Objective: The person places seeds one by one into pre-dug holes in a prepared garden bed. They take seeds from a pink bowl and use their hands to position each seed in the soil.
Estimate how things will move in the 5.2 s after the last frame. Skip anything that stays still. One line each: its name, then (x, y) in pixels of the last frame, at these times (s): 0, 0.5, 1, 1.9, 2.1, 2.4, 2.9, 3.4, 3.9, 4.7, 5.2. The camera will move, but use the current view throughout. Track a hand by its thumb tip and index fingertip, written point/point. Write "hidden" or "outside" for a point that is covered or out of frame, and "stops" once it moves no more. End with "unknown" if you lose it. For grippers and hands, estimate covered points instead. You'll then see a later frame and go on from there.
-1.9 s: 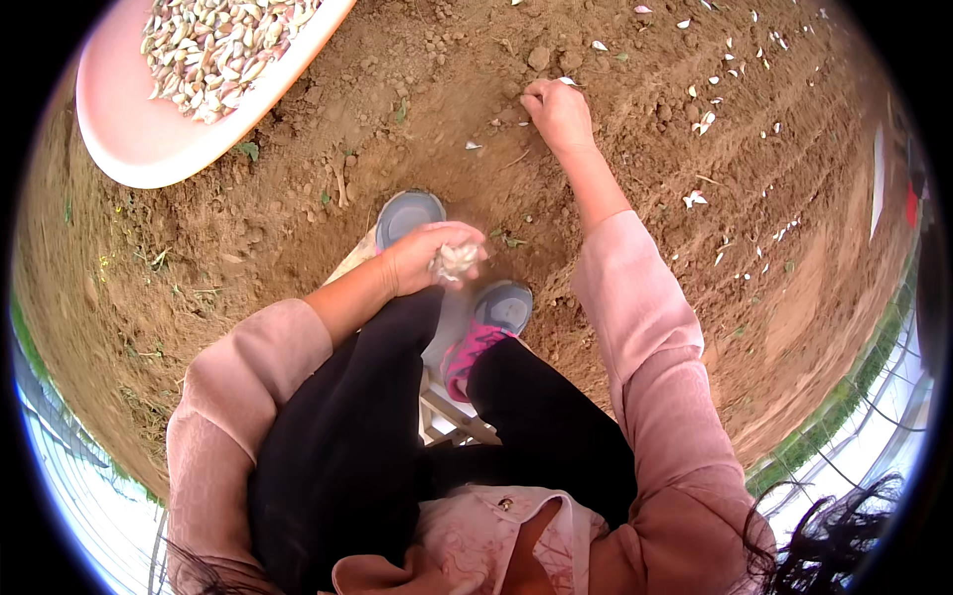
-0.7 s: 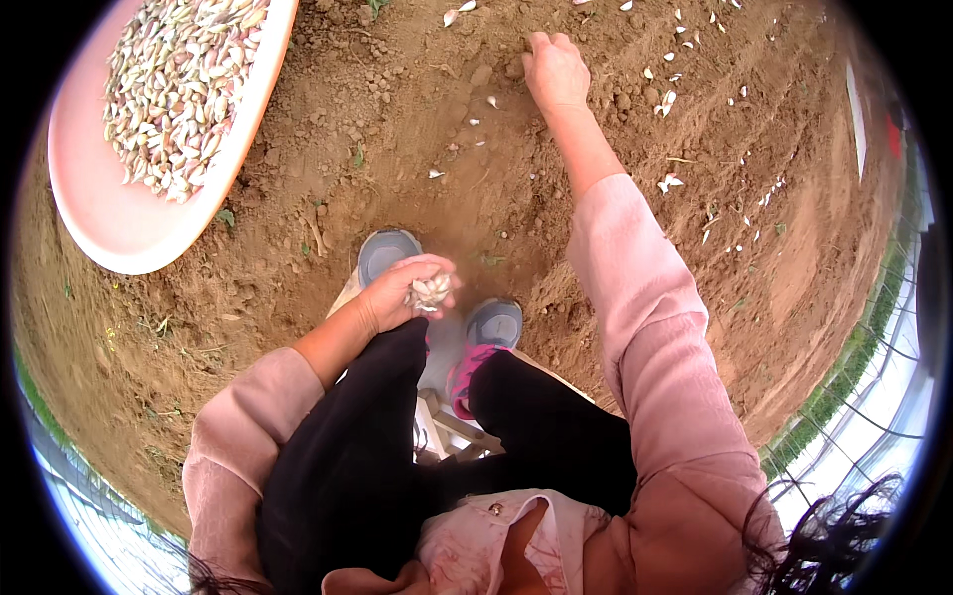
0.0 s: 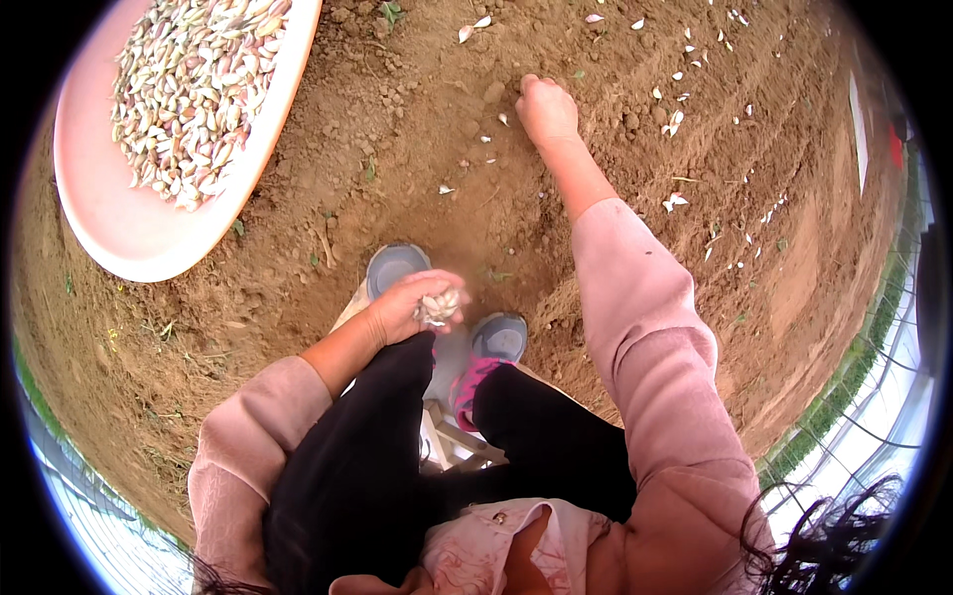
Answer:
handful of garlic cloves: (438, 306) (440, 306) (439, 306) (441, 304) (435, 306) (436, 305) (435, 303) (433, 301) (430, 293) (415, 297) (409, 293)
white garlic clove: (482, 22) (478, 17) (479, 19) (552, 65) stops
white garlic clove: (465, 33) (465, 33) (465, 33) (458, 34) (478, 18) (570, 39) (567, 47) stops
right hand: (525, 96)/(529, 91) (484, 29)/(487, 21) (485, 26)/(491, 29) (455, 37)/(465, 22) (478, 26)/(488, 19) (565, 44)/(570, 39) (590, 21)/(604, 21) (599, 28)/(604, 25) (594, 31)/(596, 28) (632, 18)/(633, 21) outside/(614, 5)

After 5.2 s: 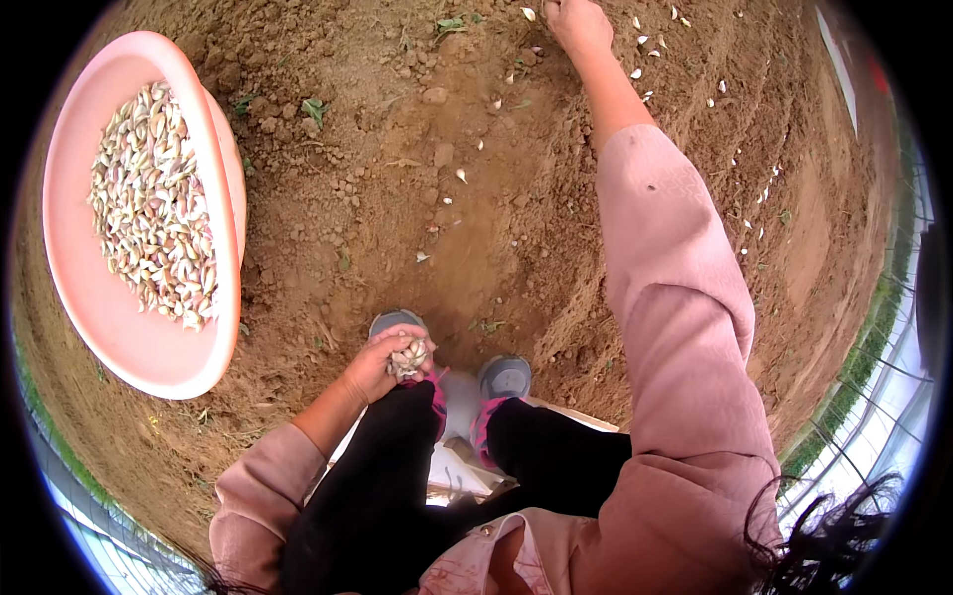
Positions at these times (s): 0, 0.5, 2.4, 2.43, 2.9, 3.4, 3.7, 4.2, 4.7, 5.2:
handful of garlic cloves: (408, 358) (398, 353) hidden hidden (389, 341) (387, 342) (382, 344) (387, 339) (386, 341) (395, 345)
white garlic clove: (529, 13) (554, 21) (552, 23) (552, 23) (552, 23) (552, 23) (552, 23) hidden hidden hidden
cream garlic clove: hidden hidden (612, 101) (612, 101) (617, 101) (626, 84) (626, 97) hidden hidden hidden
long white garlic clove: (646, 129) (646, 129) (646, 129) (646, 129) (646, 129) (646, 129) (646, 129) (646, 129) (646, 129) (621, 134)
right hand: (550, 7)/(556, 12) (560, 20)/(568, 15) (640, 67)/(646, 66) (639, 67)/(645, 67) (620, 102)/(622, 100) (629, 85)/(630, 80) (649, 38)/(648, 38) (625, 110)/(628, 111) (643, 118)/(648, 121) (621, 138)/(624, 131)

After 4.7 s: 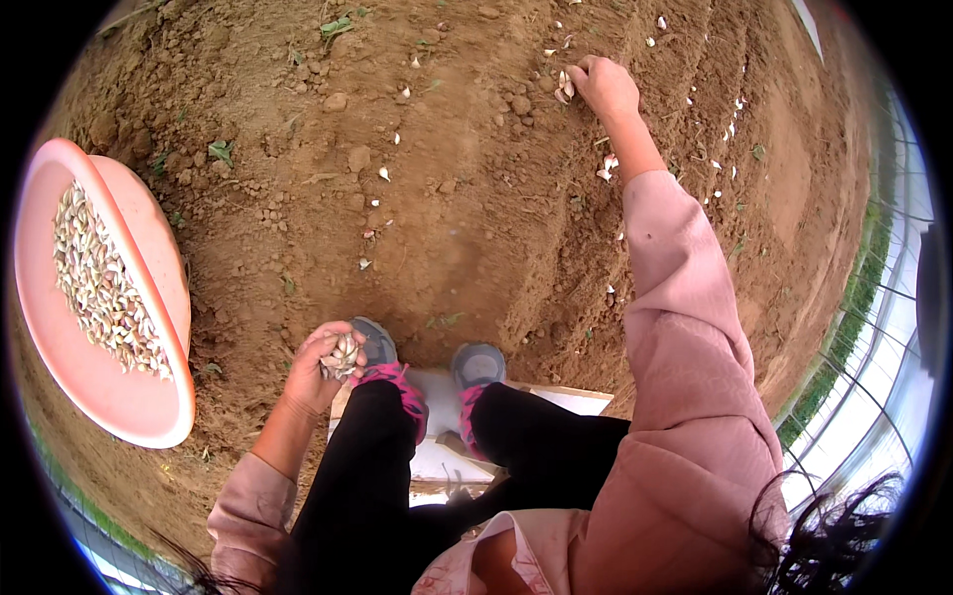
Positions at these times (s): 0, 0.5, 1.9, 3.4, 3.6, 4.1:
long white garlic clove: (566, 85) (546, 92) (525, 109) stops
right hand: (574, 71)/(581, 73) (551, 96)/(553, 89) (568, 94)/(573, 85) (515, 163)/(517, 155) (497, 180)/(503, 174) (559, 85)/(569, 81)

